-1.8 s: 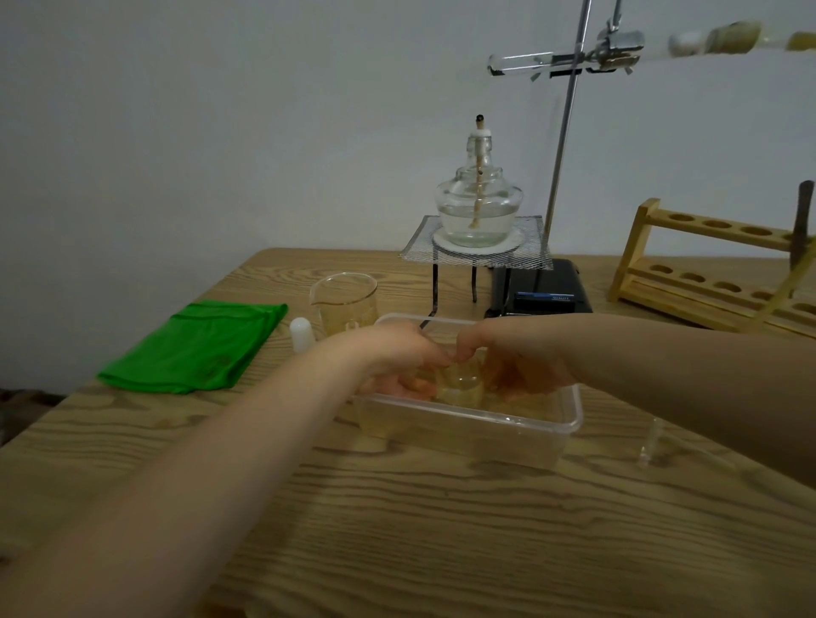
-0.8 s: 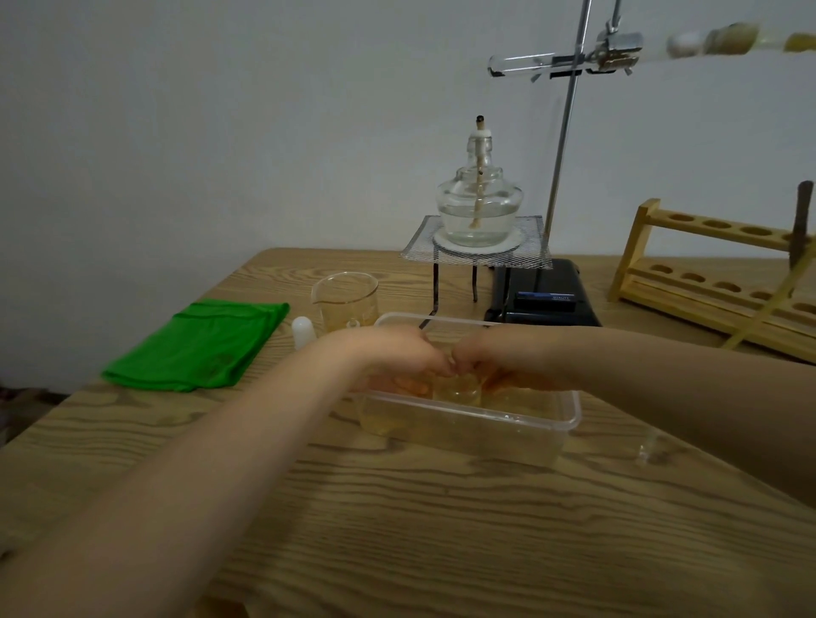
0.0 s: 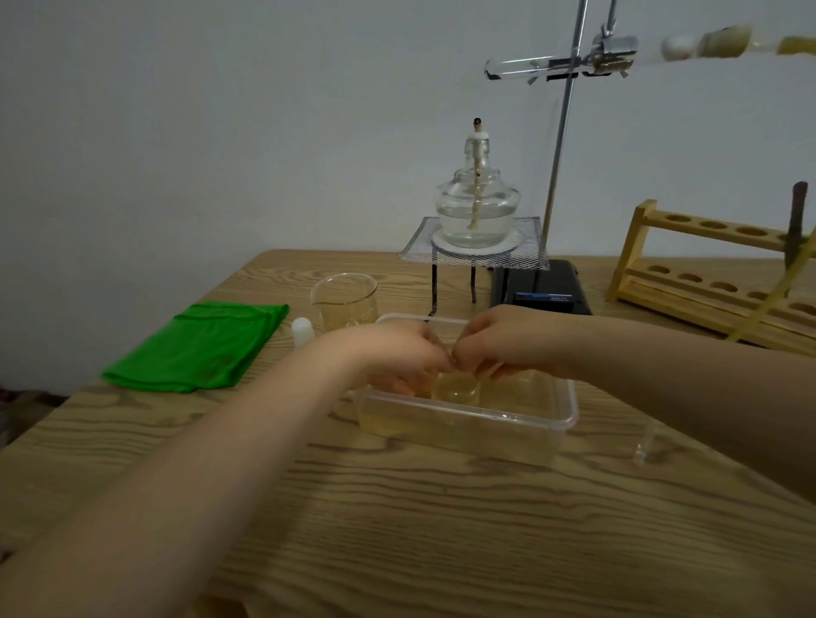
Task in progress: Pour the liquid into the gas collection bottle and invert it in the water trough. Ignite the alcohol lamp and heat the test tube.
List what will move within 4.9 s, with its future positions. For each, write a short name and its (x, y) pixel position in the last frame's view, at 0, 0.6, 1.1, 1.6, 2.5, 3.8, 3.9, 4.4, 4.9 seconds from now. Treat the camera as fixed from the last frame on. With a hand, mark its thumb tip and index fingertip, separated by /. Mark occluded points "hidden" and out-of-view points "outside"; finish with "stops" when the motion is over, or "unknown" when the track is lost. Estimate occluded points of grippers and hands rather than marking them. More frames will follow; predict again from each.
blue and black lighter: (543, 299) (543, 299) (543, 299) (543, 299) (543, 299) hidden hidden hidden (590, 248)
left hand: (453, 363)/(450, 363) (463, 432)/(462, 354) (474, 418)/(464, 332) (477, 334)/(472, 327) (461, 355)/(488, 331) (463, 209)/(440, 178) (474, 211)/(437, 171) (489, 215)/(439, 163) (510, 223)/(444, 164)
right hand: (450, 361)/(450, 363) (462, 436)/(451, 348) (487, 426)/(463, 341) (475, 361)/(480, 346) (497, 381)/(473, 357) (534, 293)/(533, 288) (537, 292)/(535, 286) (545, 298)/(538, 288) (571, 227)/(559, 250)

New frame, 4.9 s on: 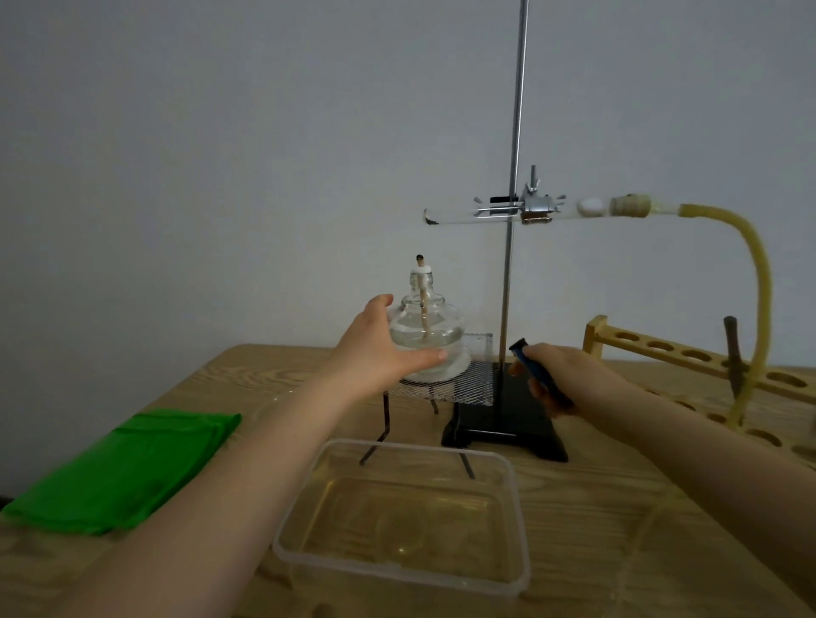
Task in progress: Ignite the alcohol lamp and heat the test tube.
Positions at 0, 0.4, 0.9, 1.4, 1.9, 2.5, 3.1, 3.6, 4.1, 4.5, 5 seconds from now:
blue and black lighter: (539, 372) (518, 334) (467, 296) (452, 283) (447, 280) (442, 280) (445, 281) (440, 278) (437, 279) (449, 284) (522, 343)
left hand: (454, 353)/(395, 288) (460, 354)/(404, 288) (458, 350)/(406, 292) (457, 351)/(405, 289) (458, 351)/(405, 289) (456, 352)/(404, 290) (457, 350)/(405, 289) (457, 350)/(404, 289) (454, 350)/(402, 288) (456, 352)/(402, 291) (405, 352)/(373, 318)
right hand: (519, 351)/(510, 373) (498, 295)/(498, 340) (449, 272)/(455, 302) (440, 267)/(440, 292) (434, 261)/(438, 292) (437, 270)/(435, 291) (433, 264)/(437, 294) (437, 269)/(435, 289) (435, 270)/(434, 288) (438, 260)/(442, 296) (509, 330)/(503, 349)

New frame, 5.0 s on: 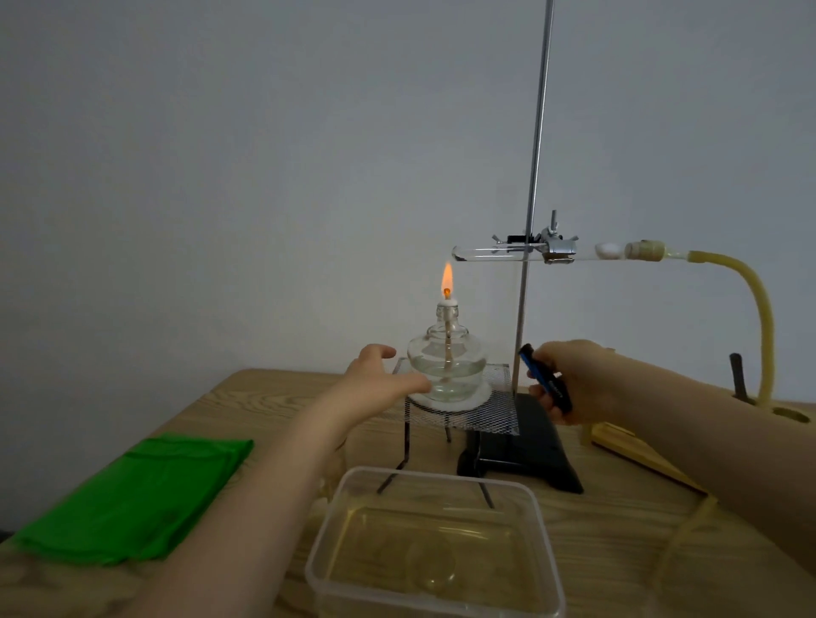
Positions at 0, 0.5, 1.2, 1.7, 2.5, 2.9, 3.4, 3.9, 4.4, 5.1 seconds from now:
blue and black lighter: (546, 377) hidden hidden (532, 439) stops
glass alcohol lamp: (447, 361) (447, 361) (447, 361) (447, 362) (481, 363) (493, 363) (474, 360) (448, 358) (445, 361) (489, 356)
wire gauze with white center: (450, 399) (450, 399) (447, 393) (448, 394) (482, 400) (493, 400) (477, 396) (450, 391) (444, 393) (494, 392)
black metal tripod: (445, 445) (445, 445) (444, 445) (443, 445) (468, 449) (473, 447) (462, 445) (443, 442) (438, 445) (473, 443)
left hand: (431, 383)/(396, 348) (401, 357)/(411, 376) (412, 344)/(426, 378) (421, 341)/(427, 377) (463, 333)/(451, 370) (471, 332)/(454, 364) (451, 335)/(445, 371) (423, 335)/(419, 372) (419, 338)/(419, 373) (473, 326)/(457, 359)
right hand: (530, 363)/(523, 382) (526, 436)/(521, 421) (520, 380)/(516, 397) (481, 354)/(489, 371) (516, 355)/(525, 370) (523, 358)/(531, 377) (507, 354)/(518, 370) (479, 348)/(494, 362) (475, 349)/(488, 364) (525, 349)/(532, 362)

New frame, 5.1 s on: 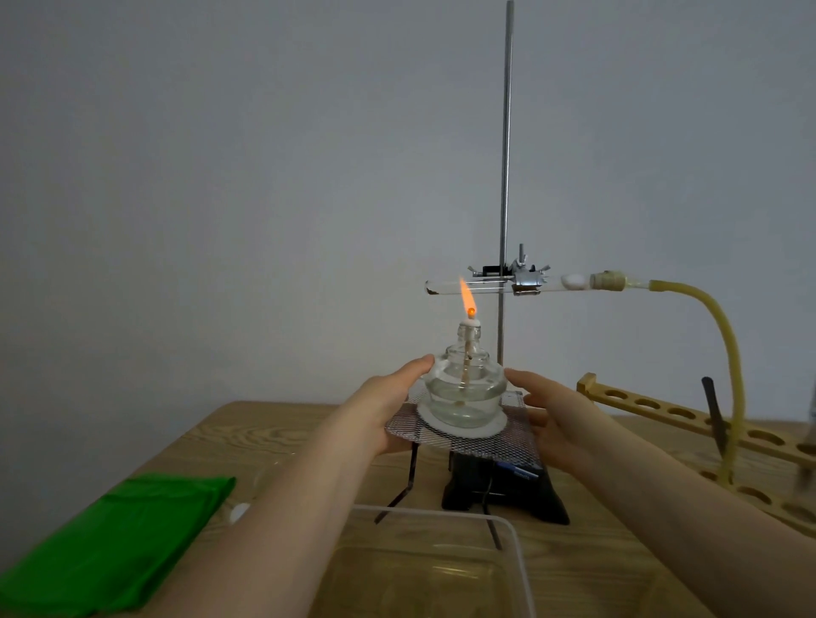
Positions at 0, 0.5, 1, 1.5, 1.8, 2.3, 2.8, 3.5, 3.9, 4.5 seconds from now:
glass alcohol lamp: (465, 386) (469, 383) (438, 382) (415, 382) (424, 383) (452, 380) (472, 380) (423, 382) (412, 391) (419, 394)
wire gauze with white center: (463, 426) (466, 422) (436, 420) (414, 419) (423, 421) (450, 419) (468, 420) (422, 420) (413, 428) (420, 431)
black metal tripod: (451, 475) (455, 473) (429, 470) (410, 470) (416, 472) (441, 469) (456, 472) (416, 471) (409, 477) (418, 478)
left hand: (446, 358)/(436, 389) (446, 357)/(441, 392) (413, 358)/(416, 393) (391, 359)/(394, 396) (397, 358)/(399, 395) (430, 354)/(427, 390) (447, 355)/(446, 388) (397, 359)/(400, 394) (388, 367)/(391, 402) (393, 372)/(397, 405)
right hand: (497, 379)/(508, 391) (502, 375)/(514, 388) (468, 372)/(479, 385) (443, 369)/(458, 382) (452, 373)/(468, 384) (482, 372)/(499, 386) (501, 373)/(518, 389) (450, 373)/(468, 385) (439, 380)/(458, 392) (448, 383)/(465, 398)

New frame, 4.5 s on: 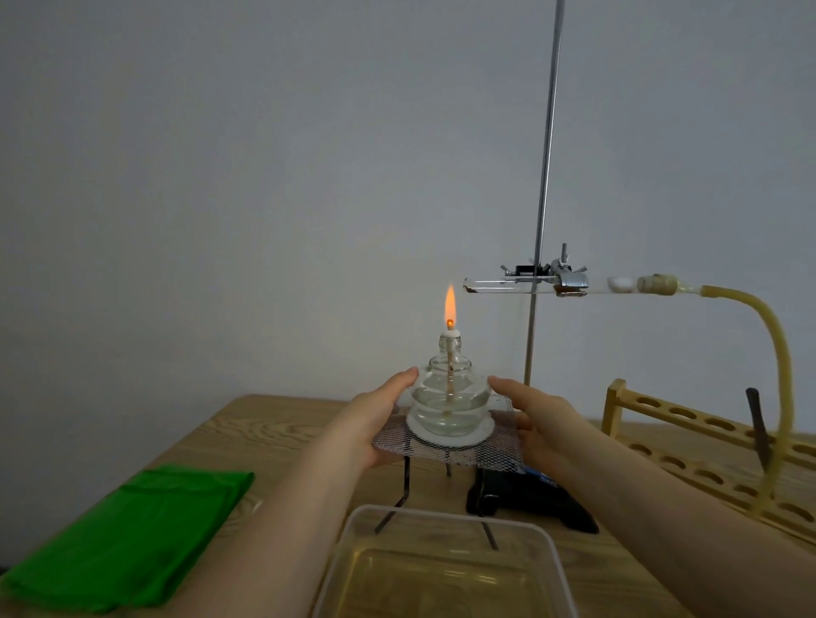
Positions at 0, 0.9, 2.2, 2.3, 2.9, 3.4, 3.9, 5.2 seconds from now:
yellow rubber hose with glass tip: (782, 432) (782, 432) (782, 432) (782, 432) (782, 432) (782, 432) (770, 452) (783, 445)
left hand: (426, 372)/(426, 406) (420, 373)/(410, 406) (416, 421)/(366, 400) (418, 433)/(368, 406) (477, 582)/(466, 547) (493, 617)/(480, 568) (498, 616)/(485, 563) outside/(446, 561)
right hand: (483, 385)/(496, 401) (485, 390)/(504, 402) (510, 435)/(531, 435) (514, 443)/(533, 442) (635, 593)/(611, 579) outside outside (576, 534)/(543, 522)

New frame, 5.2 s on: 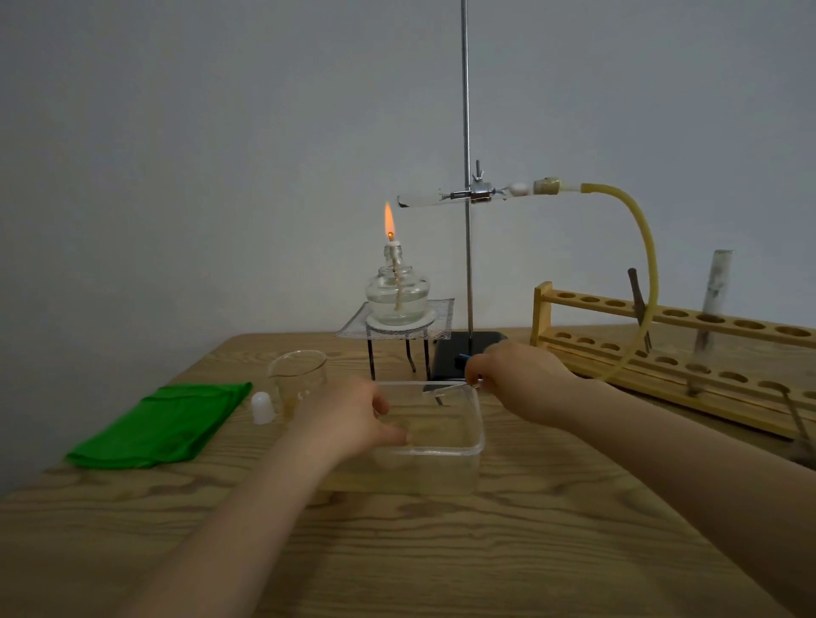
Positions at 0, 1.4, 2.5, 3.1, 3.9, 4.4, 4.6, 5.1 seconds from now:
small clear glass gas collection bottle: (399, 431) (399, 434) (394, 451) (393, 451) (392, 456) (391, 456) (390, 455) (394, 447)
yellow rubber hose with glass tip: (651, 308) (614, 300) (609, 296) (599, 295) (588, 289) (593, 291) stops
left hand: (416, 432)/(392, 403) (426, 435)/(389, 419) (421, 435)/(385, 419) (424, 439)/(390, 417) (429, 441)/(390, 418) (425, 427)/(391, 417) (423, 419)/(393, 416) (403, 400)/(395, 403)
right hand: (487, 378)/(465, 374) (433, 409)/(412, 406) (424, 419)/(408, 421) (419, 427)/(415, 442) (412, 431)/(416, 440) (413, 427)/(412, 435) (418, 423)/(412, 433) (418, 416)/(405, 426)

